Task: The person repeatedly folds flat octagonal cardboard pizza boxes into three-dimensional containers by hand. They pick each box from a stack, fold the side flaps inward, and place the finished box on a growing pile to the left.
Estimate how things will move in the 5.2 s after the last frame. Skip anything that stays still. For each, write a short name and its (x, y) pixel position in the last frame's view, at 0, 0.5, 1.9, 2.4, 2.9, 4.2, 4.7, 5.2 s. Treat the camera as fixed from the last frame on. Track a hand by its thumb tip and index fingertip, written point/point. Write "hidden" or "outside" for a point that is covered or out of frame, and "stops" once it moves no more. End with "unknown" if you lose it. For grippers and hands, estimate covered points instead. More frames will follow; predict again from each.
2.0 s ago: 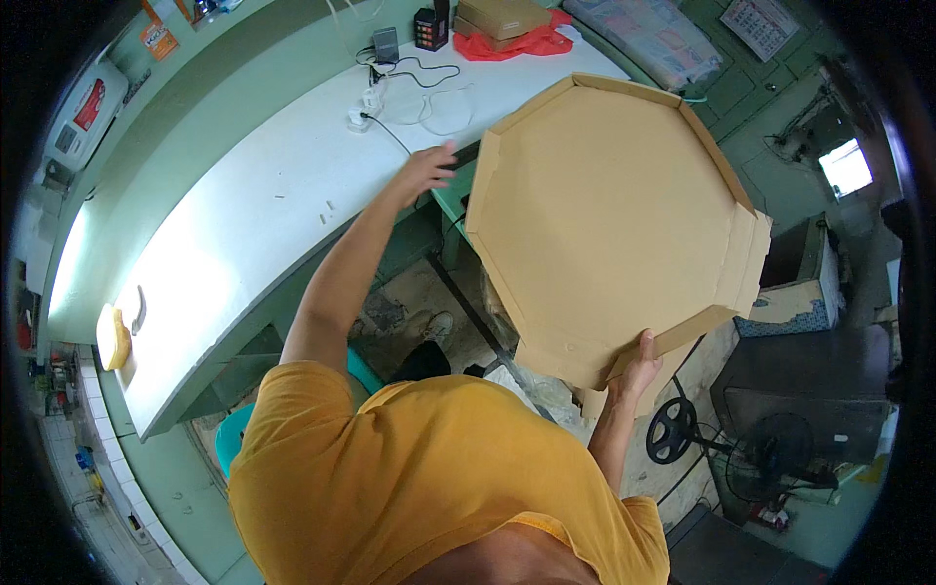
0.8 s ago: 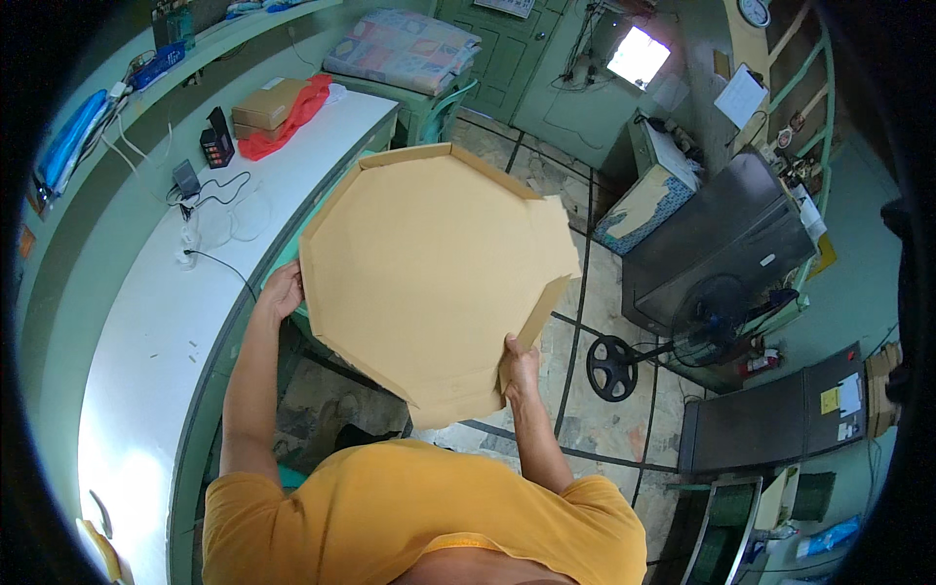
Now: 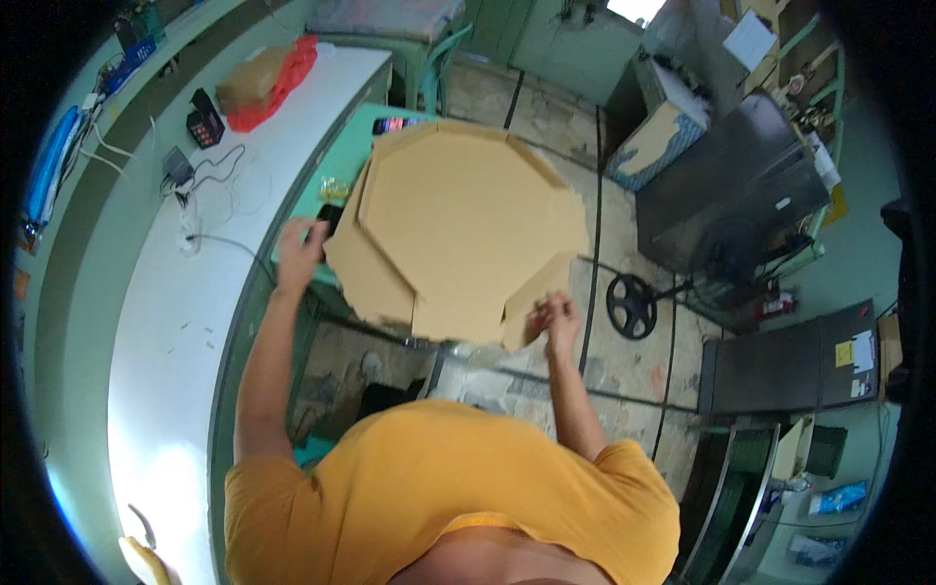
octagonal cardboard pizza box tray: (462, 227) (465, 236) (460, 232) (459, 218) (467, 212) (495, 181) (429, 197) (280, 207)
left hand: (321, 230)/(317, 225) (409, 305)/(416, 287) (415, 321)/(416, 280) (427, 284)/(419, 273) (429, 293)/(425, 282) (367, 243)/(365, 230) (302, 239)/(321, 238) (212, 316)/(214, 311)
right hand: (552, 296)/(550, 291) (518, 298)/(520, 288) (488, 331)/(507, 282) (486, 280)/(496, 277) (476, 298)/(483, 292) (591, 291)/(598, 261) (527, 258)/(527, 244) (370, 234)/(375, 223)

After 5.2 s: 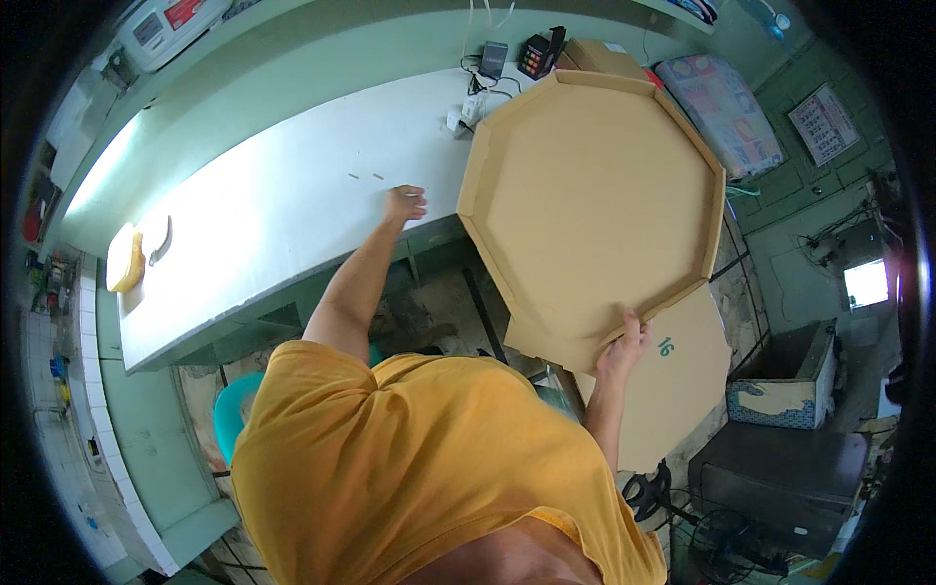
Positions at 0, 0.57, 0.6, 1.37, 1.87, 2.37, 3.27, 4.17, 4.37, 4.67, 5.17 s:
octagonal cardboard pizza box tray: (589, 212) (556, 157) (555, 155) (534, 189) (662, 324) (649, 338) (659, 344) (662, 334) (668, 334) (684, 318) (733, 345)
left hand: (420, 195)/(425, 192) (445, 130)/(446, 129) (444, 131)/(445, 130) (416, 144)/(428, 144) (495, 174)/(494, 167) (574, 341)/(583, 339) (563, 369)/(603, 346) (589, 357)/(594, 345) (598, 357)/(601, 344) (606, 364)/(600, 369) (611, 305)/(613, 294)
right hand: (630, 310)/(634, 302) (593, 268)/(607, 261) (592, 269)/(607, 261) (583, 272)/(587, 263) (654, 403)/(658, 401) (625, 422)/(636, 410) (586, 429)/(638, 403) (611, 398)/(618, 398) (611, 395)/(619, 395) (598, 385)/(611, 380) (737, 471)/(746, 452)

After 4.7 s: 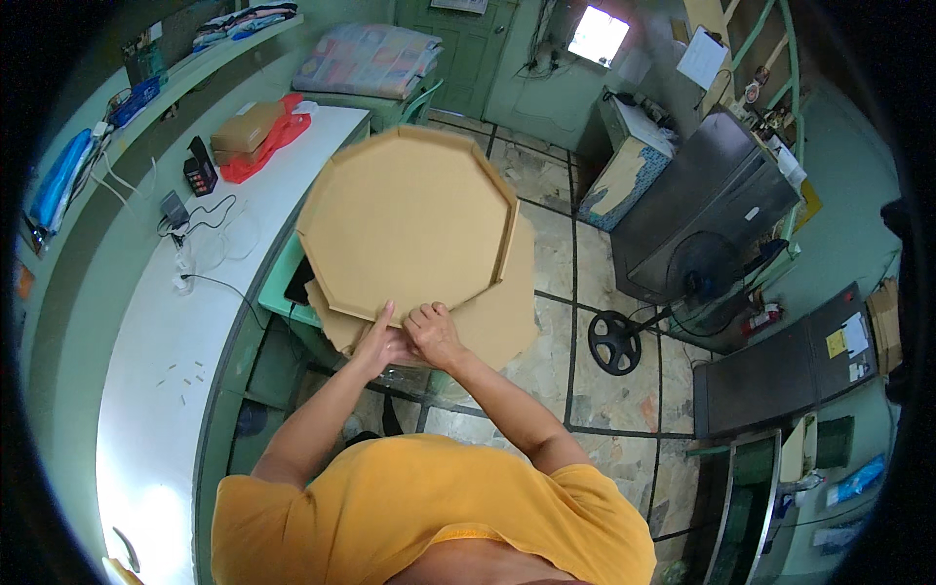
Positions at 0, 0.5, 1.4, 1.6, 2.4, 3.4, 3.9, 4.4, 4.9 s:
octagonal cardboard pizza box tray: (408, 224) (437, 195) (237, 264) (217, 273) (200, 278) (206, 285) (130, 428) (117, 426) (127, 414)
left hand: (396, 318)/(401, 325) (345, 281)/(344, 272) (199, 343)/(200, 340) (192, 351)/(185, 350) (167, 341)/(169, 340) (166, 348)/(185, 353) (163, 472)/(170, 465) (150, 442)/(152, 475) (162, 413)/(162, 414)
right hand: (407, 336)/(409, 323) (561, 253)/(561, 233) (321, 259)/(325, 260) (285, 274)/(290, 271) (265, 268)/(265, 257) (261, 264)/(262, 255) (254, 249)/(253, 253) (306, 240)/(293, 248) (339, 233)/(326, 241)

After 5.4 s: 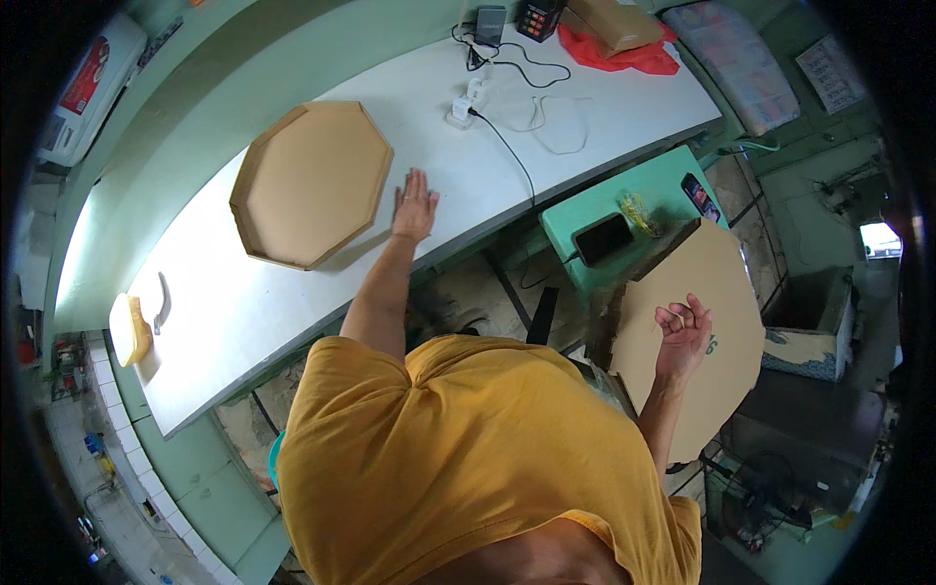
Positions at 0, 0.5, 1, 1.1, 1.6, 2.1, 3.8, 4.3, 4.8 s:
flat octagonal cardboard pizza box blank: (693, 342) (693, 342) (693, 342) (693, 342) (677, 325) (674, 331) (726, 376) (774, 367) (836, 415)
left hand: (430, 194)/(417, 171) (360, 228)/(359, 210) (639, 305)/(643, 302) (646, 317)/(648, 314) (610, 264)/(604, 265) (482, 175)/(473, 177) (736, 249)/(749, 245) (758, 332)/(762, 303) (851, 374)/(881, 345)
right hand: (711, 314)/(689, 295) (752, 397)/(747, 383) (679, 360)/(677, 356) (698, 372)/(696, 366) (712, 404)/(718, 416) (712, 412)/(710, 419) (804, 457)/(806, 434) (800, 447)/(805, 444) (808, 510)/(828, 502)

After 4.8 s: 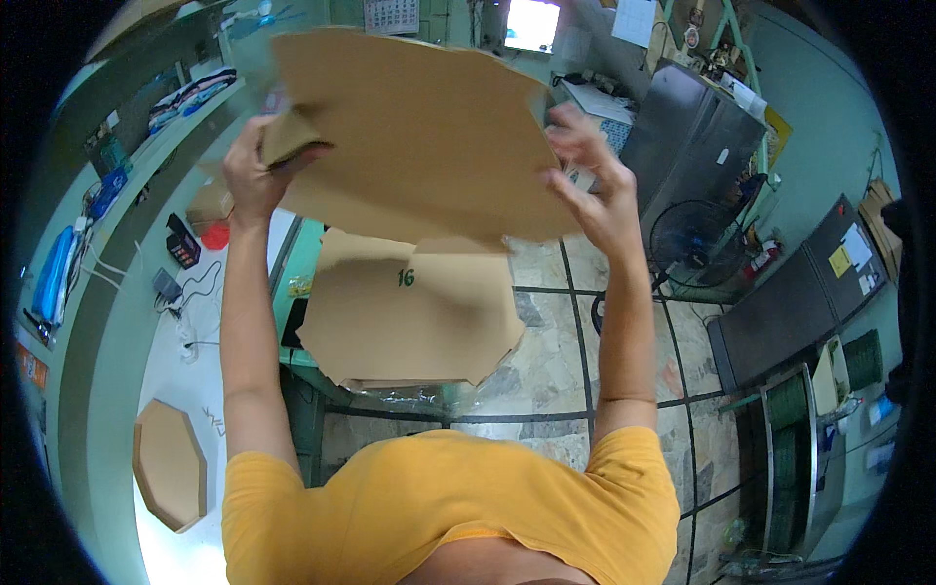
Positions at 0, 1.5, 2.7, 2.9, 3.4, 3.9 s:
flat octagonal cardboard pizza box blank: (421, 143) (417, 302) (415, 286) (418, 283) (410, 281) (360, 237)
left hand: (316, 147)/(277, 116) (380, 358)/(381, 350) (395, 347)/(390, 338) (401, 362)/(393, 347) (402, 357)/(389, 349) (354, 340)/(355, 332)
right hand: (541, 175)/(558, 133) (474, 346)/(469, 338) (450, 347)/(454, 336) (454, 364)/(453, 346) (450, 359)/(451, 350) (453, 302)/(478, 256)

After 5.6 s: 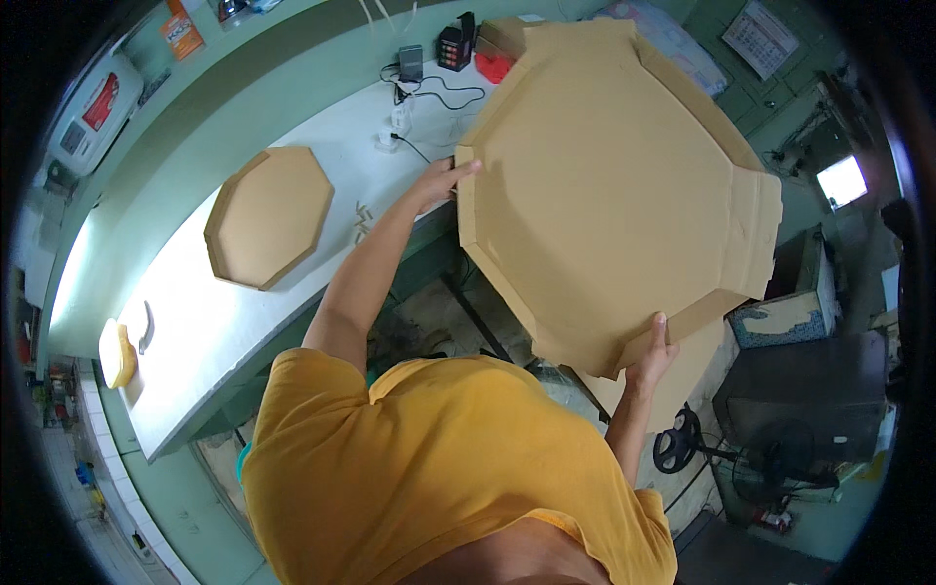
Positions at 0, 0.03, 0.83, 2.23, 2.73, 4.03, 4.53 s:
flat octagonal cardboard pizza box blank: (607, 202) (607, 200) (558, 192) (660, 317) (649, 323) (643, 325) (655, 311)
left hand: (460, 163)/(459, 166) (472, 164)/(472, 165) (423, 145)/(437, 150) (581, 222)/(577, 221) (616, 249)/(612, 238) (574, 358)/(585, 347) (593, 342)/(595, 328)
right hand: (660, 316)/(662, 310) (660, 315)/(662, 309) (628, 272)/(626, 273) (672, 413)/(672, 404) (650, 387)/(645, 381) (605, 418)/(644, 385) (636, 371)/(638, 369)

